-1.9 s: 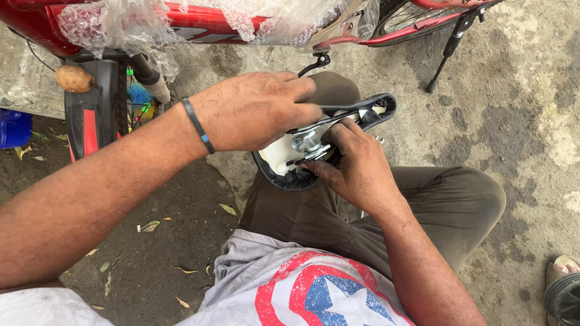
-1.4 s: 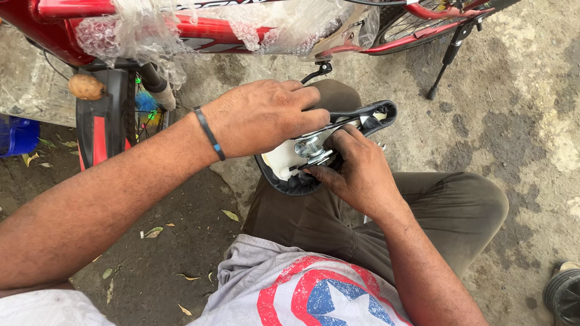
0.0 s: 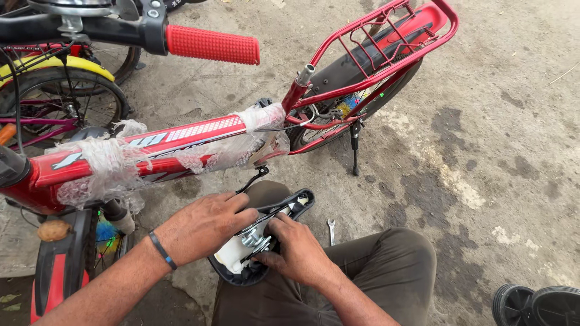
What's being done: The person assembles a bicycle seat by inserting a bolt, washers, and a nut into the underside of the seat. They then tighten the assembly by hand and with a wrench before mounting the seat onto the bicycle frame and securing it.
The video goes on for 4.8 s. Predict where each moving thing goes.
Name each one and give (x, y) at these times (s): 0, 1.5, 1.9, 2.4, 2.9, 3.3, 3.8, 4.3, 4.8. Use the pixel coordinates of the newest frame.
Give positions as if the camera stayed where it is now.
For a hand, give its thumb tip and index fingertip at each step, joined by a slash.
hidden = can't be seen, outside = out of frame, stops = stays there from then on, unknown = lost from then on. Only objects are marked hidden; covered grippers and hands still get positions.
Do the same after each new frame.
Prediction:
left hand: (232, 229)/(242, 222) (235, 228)/(243, 222) (234, 226)/(240, 223) (245, 222)/(246, 218) (247, 219)/(248, 215) (247, 223)/(248, 218) (248, 222)/(251, 218) stops
right hand: (258, 260)/(267, 237) (255, 260)/(264, 232) (261, 260)/(271, 234) (265, 255)/(271, 229) stops

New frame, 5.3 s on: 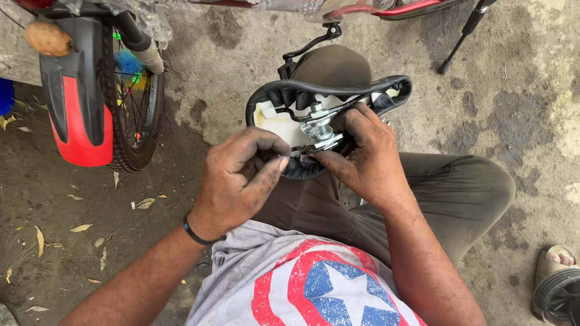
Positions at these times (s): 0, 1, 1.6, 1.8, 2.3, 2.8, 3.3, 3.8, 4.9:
black bicycle seat: (319, 123) (298, 124) (306, 108) (306, 106) (325, 94) (320, 84) (313, 99) (317, 96) (316, 93)
left hand: (284, 158)/(283, 141) (279, 149)/(277, 132) (298, 130)/(303, 134) (300, 121)/(306, 125) (312, 116)/(324, 125) (297, 104)/(314, 104) (299, 107)/(317, 112) (302, 106)/(319, 114) (300, 108)/(313, 119)
right hand: (320, 158)/(338, 135) (302, 162)/(318, 135) (311, 151)/(326, 119) (318, 146)/(332, 109) (335, 139)/(358, 111) (331, 136)/(349, 113) (331, 137)/(348, 115) (331, 141)/(347, 118) (327, 143)/(340, 125)

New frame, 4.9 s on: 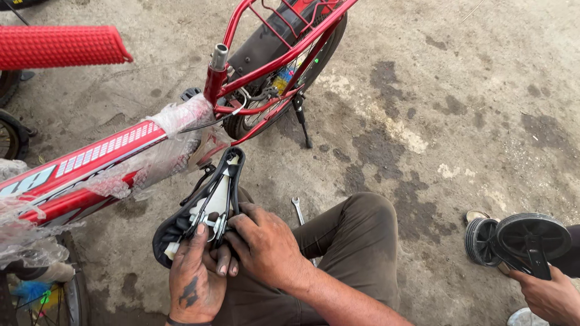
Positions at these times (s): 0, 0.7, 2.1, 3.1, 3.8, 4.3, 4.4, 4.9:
black bicycle seat: (205, 212) (206, 216) (207, 218) (227, 203) (220, 202) (230, 206) (230, 209) (226, 211)
left hand: (199, 229)/(216, 229) (197, 228)/(218, 225) (216, 232)/(227, 235) (259, 232)/(254, 225) (223, 231)/(233, 216) (242, 233)/(248, 221) (240, 234)/(250, 226) (225, 238)/(240, 231)
right hand: (231, 244)/(234, 226) (231, 244)/(234, 225) (236, 241)/(238, 225) (245, 210)/(244, 203) (263, 223)/(266, 214) (242, 216)/(249, 201) (240, 216)/(246, 205) (230, 226)/(239, 217)

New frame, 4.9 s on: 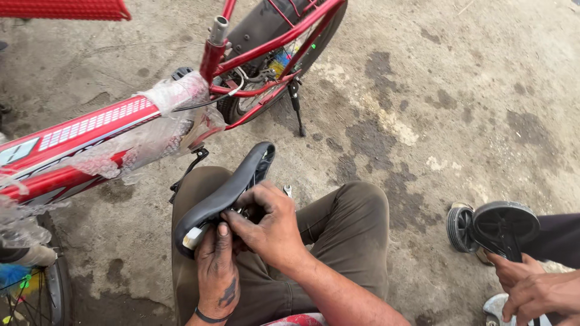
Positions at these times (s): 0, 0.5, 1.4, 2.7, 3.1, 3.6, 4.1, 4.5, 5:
black bicycle seat: (225, 199) (229, 202) (233, 198) (225, 201) (224, 183) (221, 195) (217, 225) (228, 202) (251, 227)
left hand: (222, 227)/(236, 220) (235, 227)/(244, 218) (259, 244)/(248, 218) (260, 233)/(245, 210) (226, 220)/(236, 198) (223, 221)/(230, 208) (240, 259)/(233, 245) (247, 231)/(242, 223) (249, 208)/(238, 191)
right hand: (230, 214)/(239, 205) (238, 215)/(244, 208) (246, 207)/(248, 206) (234, 201)/(241, 201) (259, 175)/(250, 172) (307, 155)/(298, 157) (290, 156)/(291, 160) (283, 152)/(286, 155) (228, 170)/(235, 169)

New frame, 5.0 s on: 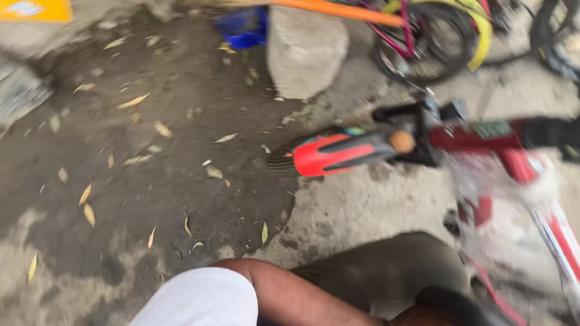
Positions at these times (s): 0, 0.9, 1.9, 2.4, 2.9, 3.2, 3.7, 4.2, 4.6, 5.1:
black bicycle seat: (458, 306) (496, 260) (502, 268) (510, 274) (518, 302) (522, 301) (503, 298) (506, 268) (524, 285) (538, 301)
left hand: (497, 307)/(490, 286) (495, 258)/(485, 264) (489, 280)/(488, 278) (492, 291)/(494, 279) (488, 312)/(494, 305) (490, 314)/(503, 310) (473, 306)/(483, 299) (491, 285)/(494, 275) (525, 274)/(521, 284) (528, 271)/(524, 294)
right hand: (419, 244)/(420, 251) (398, 318)/(396, 316) outside outside outside (500, 325)/(477, 317) outside outside/(467, 321) outside outside

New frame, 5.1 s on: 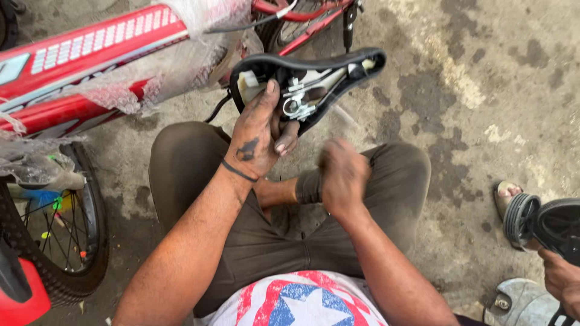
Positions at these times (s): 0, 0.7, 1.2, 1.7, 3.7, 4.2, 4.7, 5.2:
black bicycle seat: (302, 86) (300, 82) (281, 94) (328, 129) outside outside outside outside
silver combination wrench: (343, 127) (352, 143) (318, 137) hidden (302, 156) stops
left hand: (267, 80)/(293, 92) (267, 86)/(288, 93) (282, 103)/(284, 104) (296, 137)/(305, 138) outside outside outside outside
right hand: (347, 165)/(334, 159) (339, 157)/(330, 165) (308, 148)/(304, 157) (343, 163)/(349, 114) unknown

